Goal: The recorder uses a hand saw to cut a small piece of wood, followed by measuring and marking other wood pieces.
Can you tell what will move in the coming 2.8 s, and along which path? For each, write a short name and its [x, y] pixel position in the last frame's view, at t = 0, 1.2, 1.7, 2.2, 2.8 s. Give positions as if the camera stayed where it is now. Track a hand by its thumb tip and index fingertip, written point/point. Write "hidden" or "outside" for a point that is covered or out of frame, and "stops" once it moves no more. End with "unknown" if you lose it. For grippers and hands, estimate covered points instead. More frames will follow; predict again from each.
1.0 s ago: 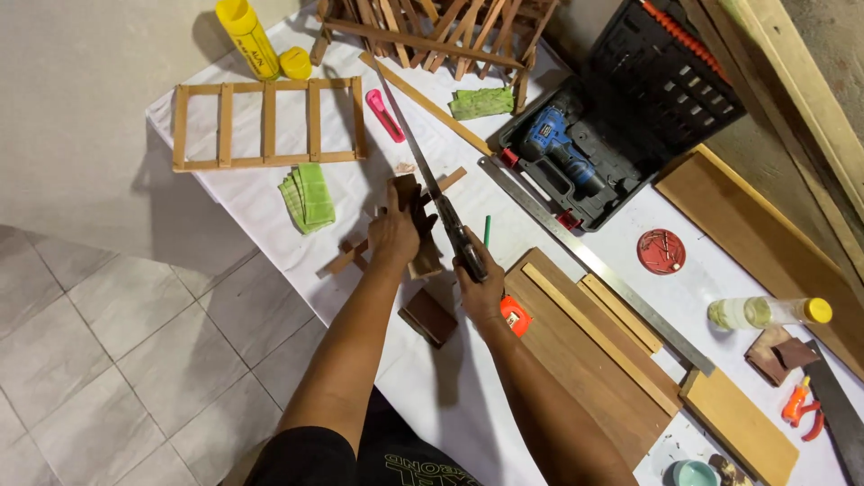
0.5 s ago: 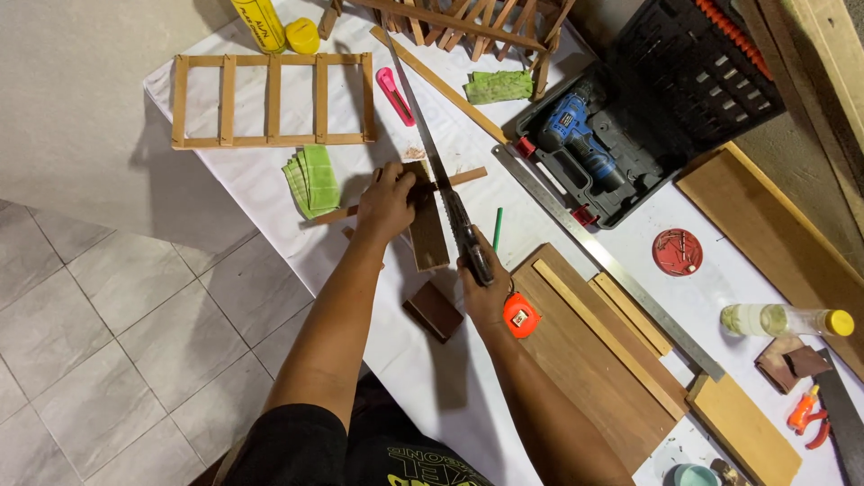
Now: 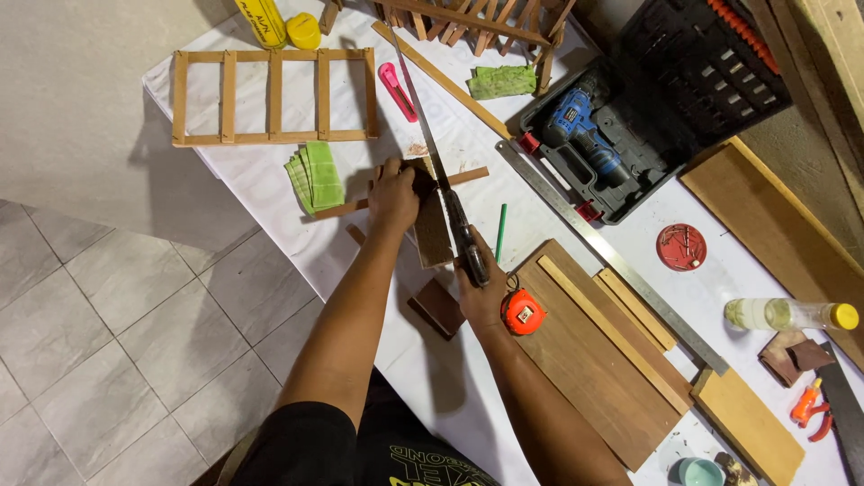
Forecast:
hand saw with black handle: [440, 173] [442, 182] [440, 178] [438, 157] [435, 154]
right hand: [458, 264]/[474, 227] [458, 277]/[474, 239] [454, 272]/[470, 234] [454, 251]/[467, 209] [453, 250]/[465, 206]

